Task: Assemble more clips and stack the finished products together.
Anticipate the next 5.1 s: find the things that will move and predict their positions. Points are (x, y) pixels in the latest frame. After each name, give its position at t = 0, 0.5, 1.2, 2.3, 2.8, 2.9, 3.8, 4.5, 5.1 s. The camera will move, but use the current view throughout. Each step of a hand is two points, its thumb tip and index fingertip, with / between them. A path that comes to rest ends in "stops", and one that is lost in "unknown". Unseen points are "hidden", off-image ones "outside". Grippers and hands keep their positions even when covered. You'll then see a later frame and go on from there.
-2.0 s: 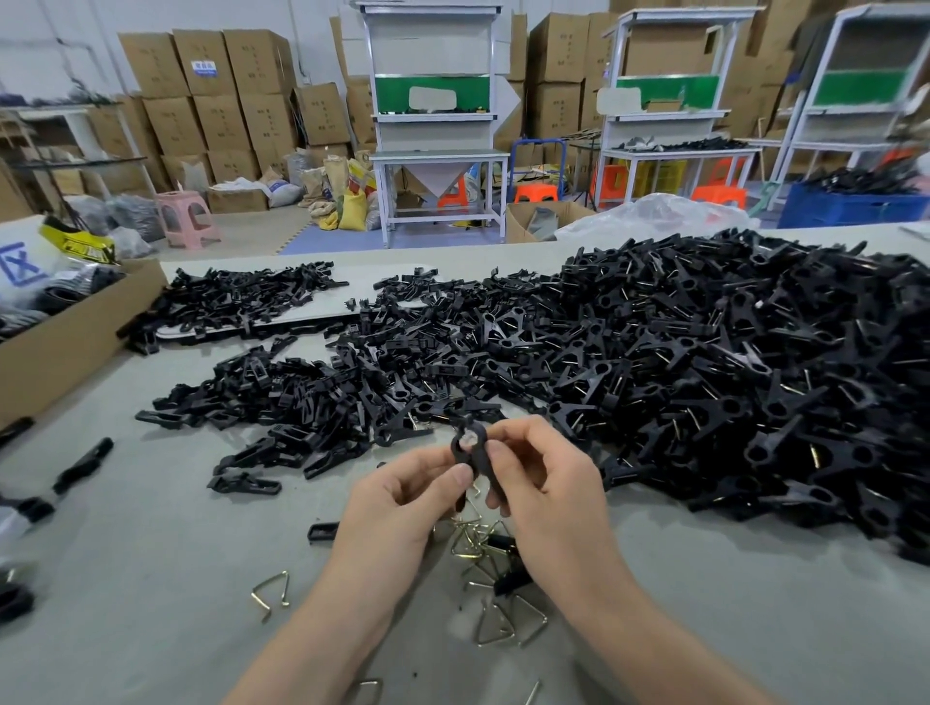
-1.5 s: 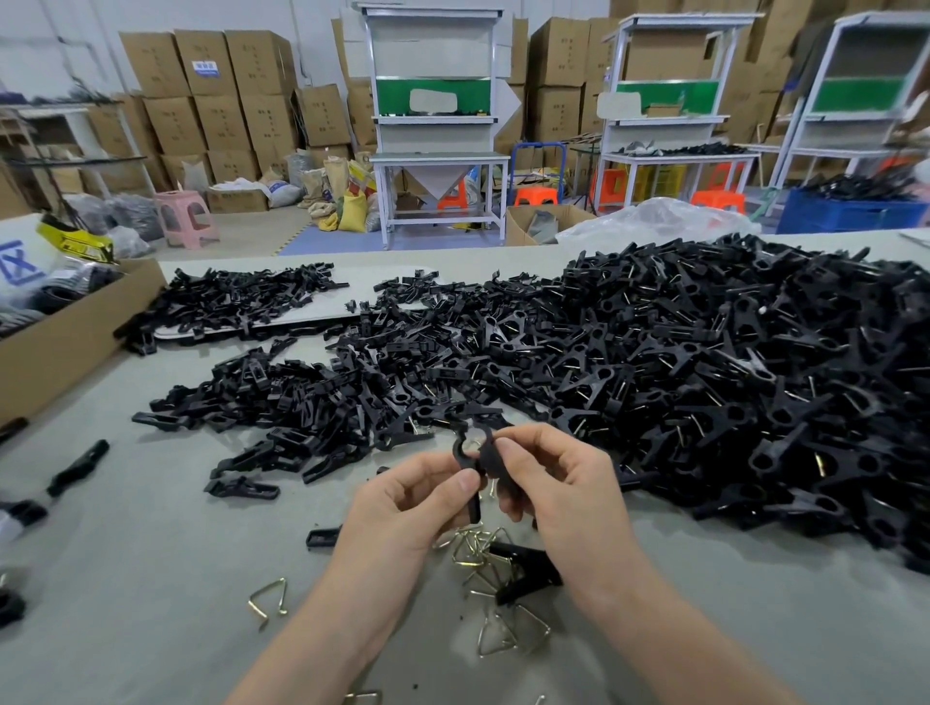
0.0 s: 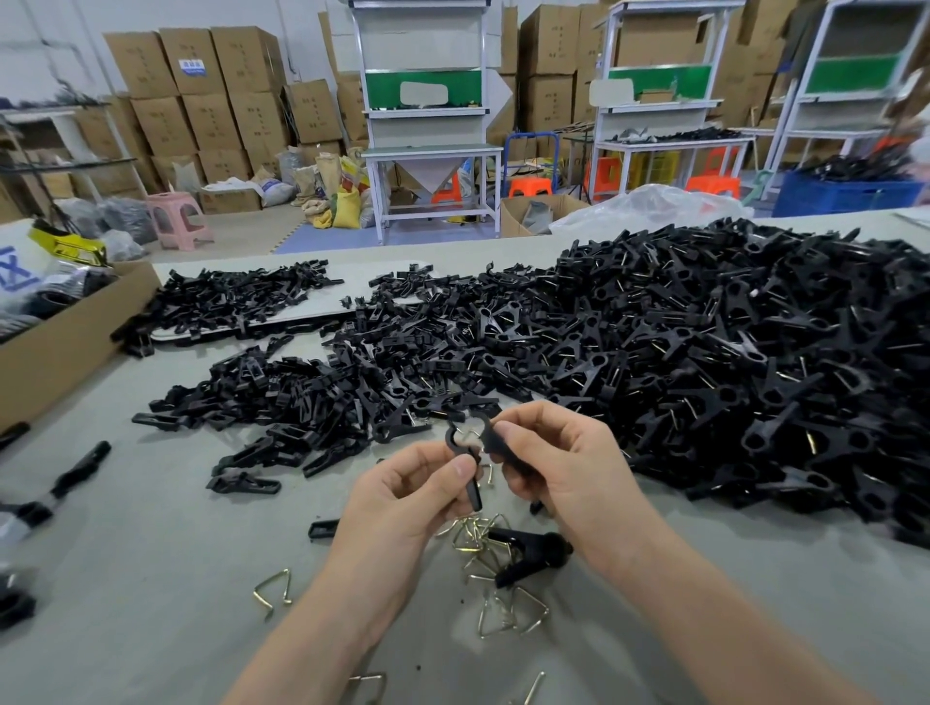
black plastic spring clip: (480, 454) (476, 456) (418, 427) (443, 441) (467, 456) (468, 455) (470, 463) stops
left hand: (475, 472)/(484, 453) (474, 473)/(487, 458) (422, 446)/(411, 430) (451, 467)/(433, 440) (483, 484)/(466, 458) (485, 483)/(469, 460) (483, 485)/(472, 457) (488, 490)/(481, 461) (479, 477)/(494, 442)
right hand: (493, 429)/(486, 436) (485, 435)/(479, 443) (511, 444)/(494, 436) (497, 434)/(491, 444) (505, 428)/(496, 438) (500, 432)/(493, 442) (496, 438)/(491, 440) (486, 445)/(485, 462) (472, 451)/(445, 458)

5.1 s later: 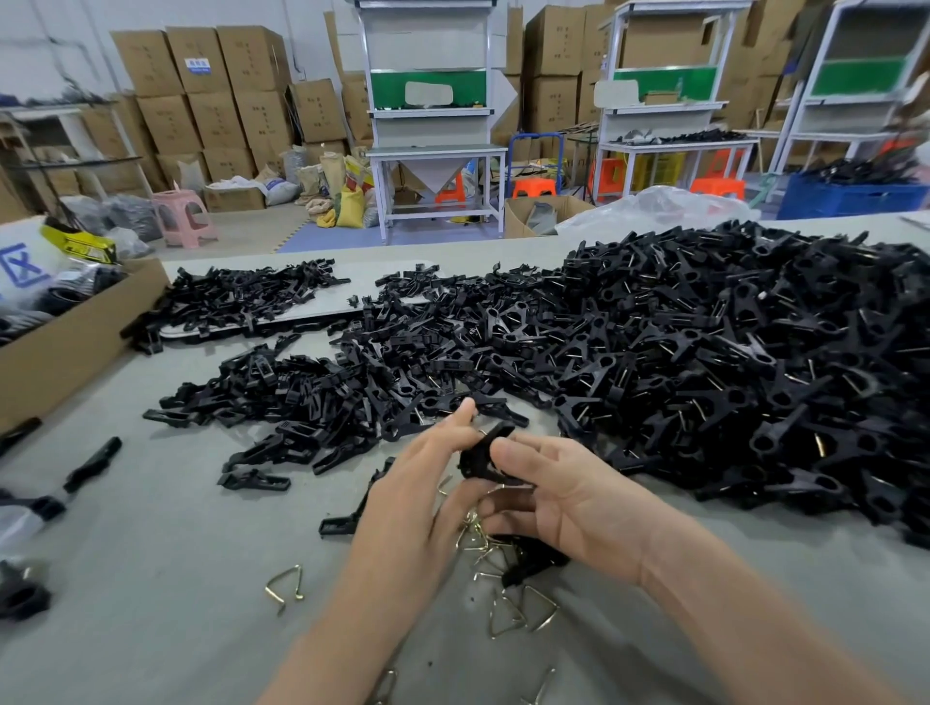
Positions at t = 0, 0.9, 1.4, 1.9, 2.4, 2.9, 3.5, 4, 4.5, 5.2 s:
black plastic spring clip: (487, 456) (521, 437) hidden hidden hidden hidden hidden hidden hidden hidden
black plastic spring clip: hidden hidden (341, 470) (427, 443) (431, 455) (427, 460) (472, 463) (466, 459) (467, 455) (468, 466)
left hand: (489, 475)/(506, 440) (372, 449)/(326, 400) (350, 470)/(357, 459) (425, 428)/(430, 415) (426, 443)/(437, 417) (423, 447)/(450, 422) (476, 466)/(468, 417) (466, 463)/(467, 433) (466, 463)/(460, 435) (484, 480)/(479, 437)
right hand: (484, 449)/(456, 455) (496, 426)/(496, 415) (546, 413)/(594, 336) (444, 481)/(440, 418) (465, 465)/(459, 449) (487, 433)/(485, 448) (472, 454)/(481, 439) (472, 453)/(460, 427) (479, 445)/(475, 438) (484, 440)/(478, 430)

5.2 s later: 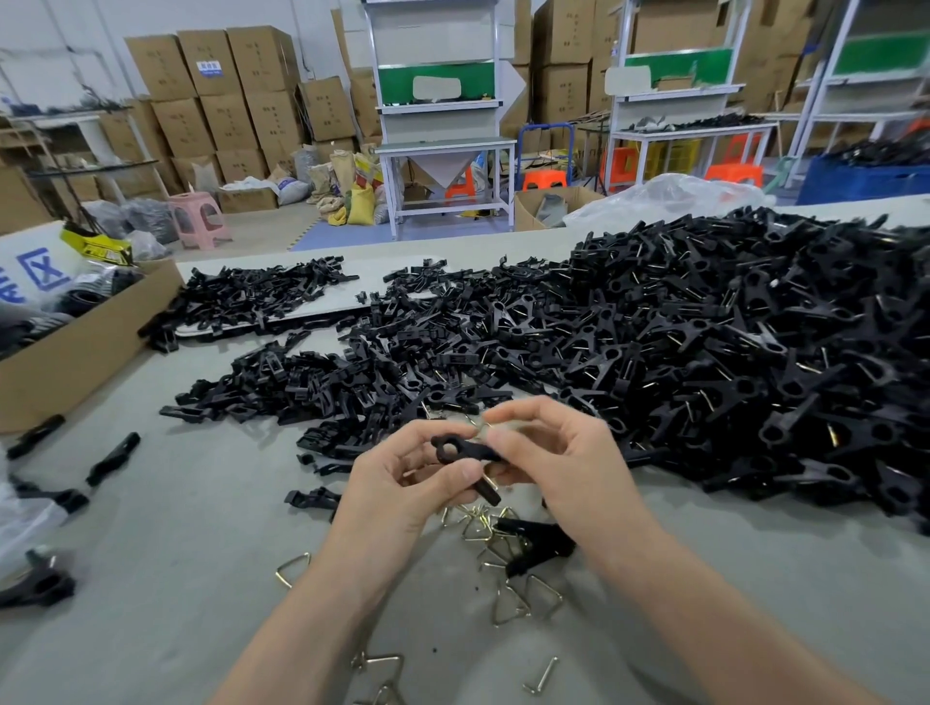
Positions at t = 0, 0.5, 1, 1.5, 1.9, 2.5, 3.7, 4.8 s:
black plastic spring clip: (471, 458) (434, 428) (464, 444) (475, 446) (473, 446) (476, 451) (472, 441) (481, 463)
brass wire spring: hidden hidden (514, 413) (493, 430) (490, 431) (497, 450) (509, 425) hidden
left hand: (486, 472)/(482, 429) (448, 448)/(429, 422) (475, 470)/(461, 438) (491, 482)/(464, 458) (488, 480)/(461, 454) (486, 475)/(474, 442) (483, 470)/(480, 424) (508, 495)/(501, 464)
right hand: (487, 432)/(481, 423) (491, 482)/(489, 460) (514, 403)/(510, 425) (500, 415)/(479, 441) (496, 417)/(477, 440) (489, 427)/(465, 460) (516, 422)/(513, 429) (490, 454)/(496, 463)

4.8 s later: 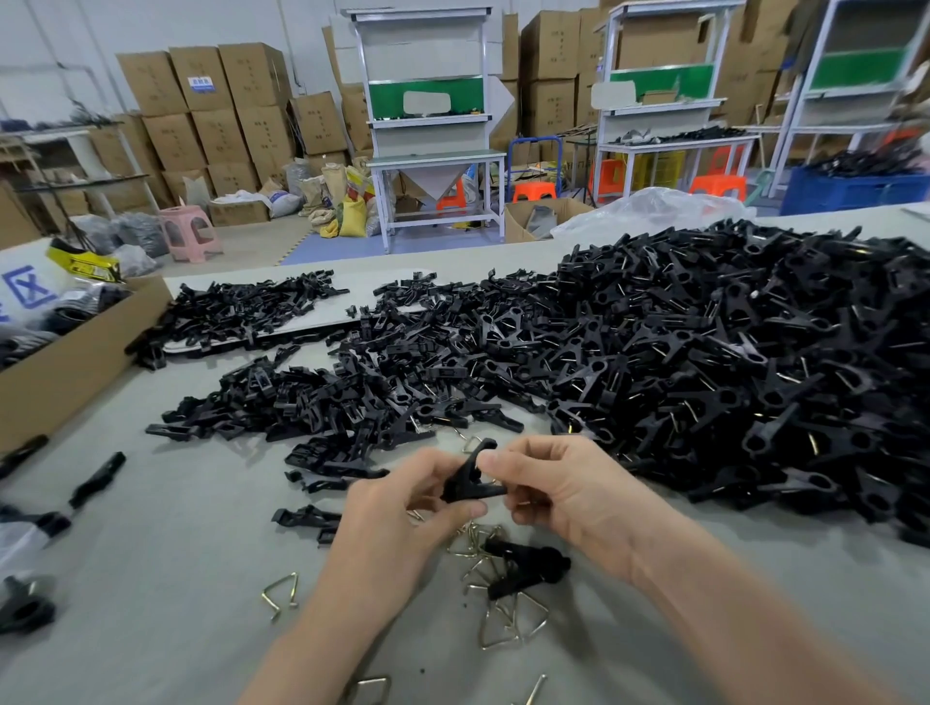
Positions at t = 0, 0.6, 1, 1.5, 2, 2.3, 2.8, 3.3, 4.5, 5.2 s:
black plastic spring clip: (469, 478) (477, 484) (476, 478) (507, 461) (554, 424) hidden hidden hidden hidden hidden
black plastic spring clip: hidden hidden hidden hidden hidden hidden (425, 487) (499, 491) (525, 517) (533, 510)
left hand: (497, 510)/(490, 479) (480, 510)/(491, 478) (488, 505)/(489, 455) (443, 467)/(423, 407) (425, 471)/(411, 434) (405, 485)/(429, 447) (422, 482)/(423, 465) (510, 494)/(520, 476) (532, 519)/(530, 471) (547, 526)/(528, 459)
right hand: (478, 470)/(485, 478) (461, 469)/(426, 488) (463, 459)/(423, 488) (475, 461)/(458, 433) (533, 375)/(513, 386) (628, 305)/(693, 235) (506, 596)/(478, 536) (529, 515)/(507, 461) (541, 496)/(521, 494) (536, 494)/(500, 504)

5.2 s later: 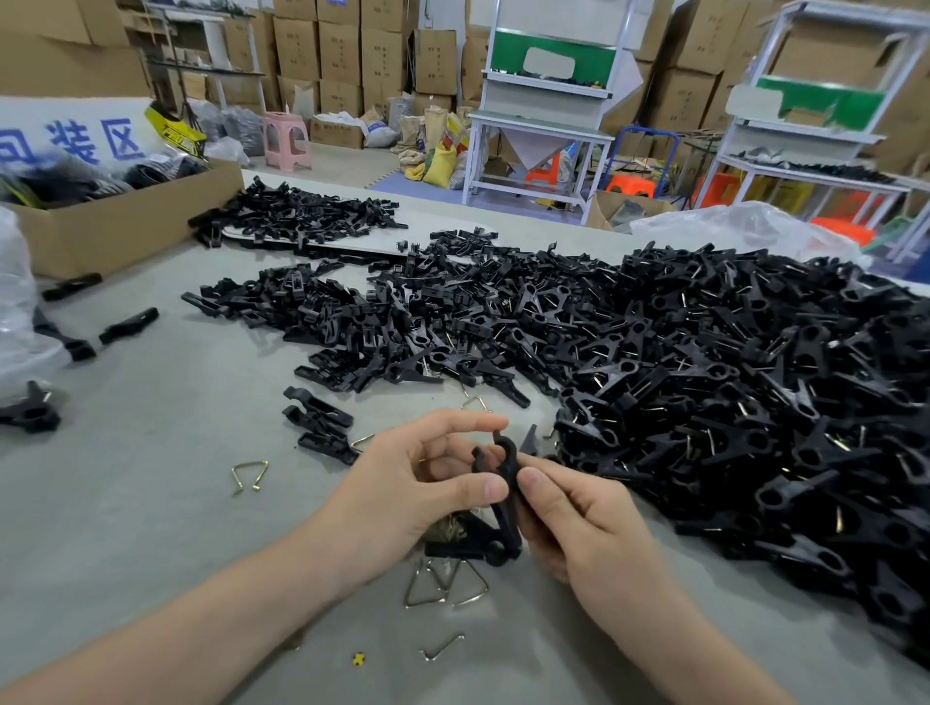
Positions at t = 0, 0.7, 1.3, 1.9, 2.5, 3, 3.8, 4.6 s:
black plastic spring clip: (503, 477) (511, 472) (504, 486) (416, 367) (432, 391) (433, 391) (478, 443) (493, 460)
brass wire spring: hidden hidden (473, 406) (473, 395) hidden hidden (517, 434) (510, 452)
left hand: (510, 496)/(516, 427) (500, 478)/(506, 420) (520, 502)/(523, 460) (413, 383)/(395, 365) (440, 409)/(425, 384) (441, 407)/(426, 382) (481, 466)/(475, 434) (502, 494)/(482, 455)
right hand: (512, 464)/(472, 460) (536, 464)/(524, 478) (531, 468)/(521, 476) (465, 408)/(476, 387) (469, 413)/(459, 399) (474, 409)/(481, 399) (521, 429)/(523, 436) (519, 447)/(533, 462)

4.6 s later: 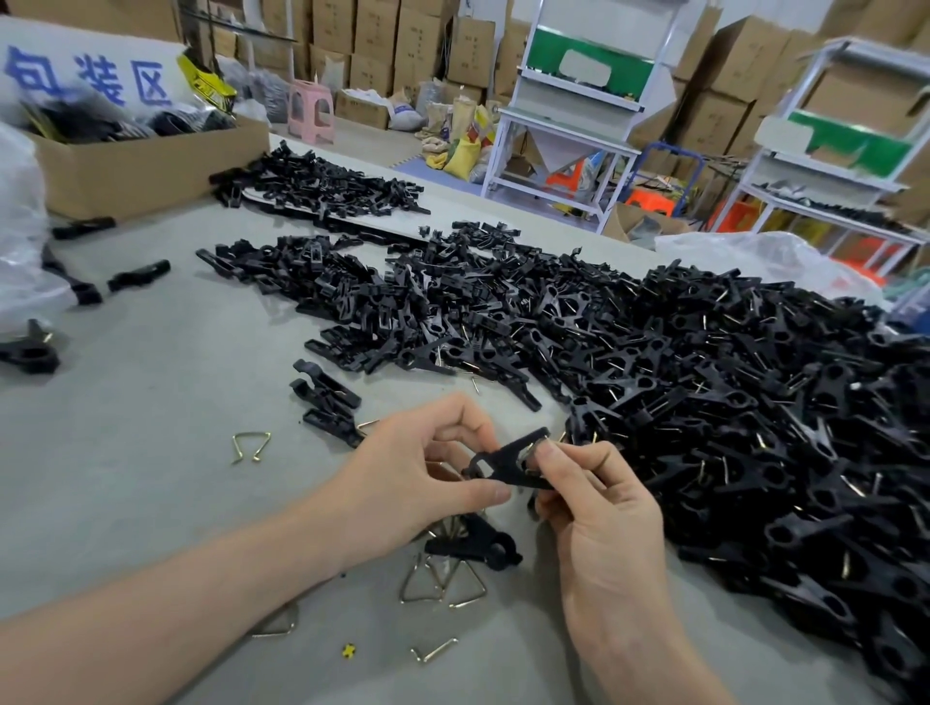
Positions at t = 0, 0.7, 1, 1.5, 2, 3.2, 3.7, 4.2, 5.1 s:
black plastic spring clip: (507, 462) (511, 466) (516, 460) (516, 469) (556, 443) hidden hidden hidden hidden
brass wire spring: hidden hidden hidden hidden hidden hidden (483, 421) (579, 442) hidden
left hand: (511, 498)/(495, 456) (512, 495)/(517, 452) (506, 474)/(523, 438) (492, 481)/(504, 453) (531, 514)/(539, 417) (485, 370)/(465, 363) (498, 412)/(508, 411) (517, 454)/(558, 407) (523, 441)/(523, 418)
right hand: (536, 452)/(550, 469) (541, 451)/(525, 475) (536, 445)/(491, 445) (508, 473)/(467, 455) (565, 431)/(515, 416) (615, 439)/(668, 364) (597, 437)/(605, 389) (585, 435)/(578, 424) (575, 431)/(568, 431)

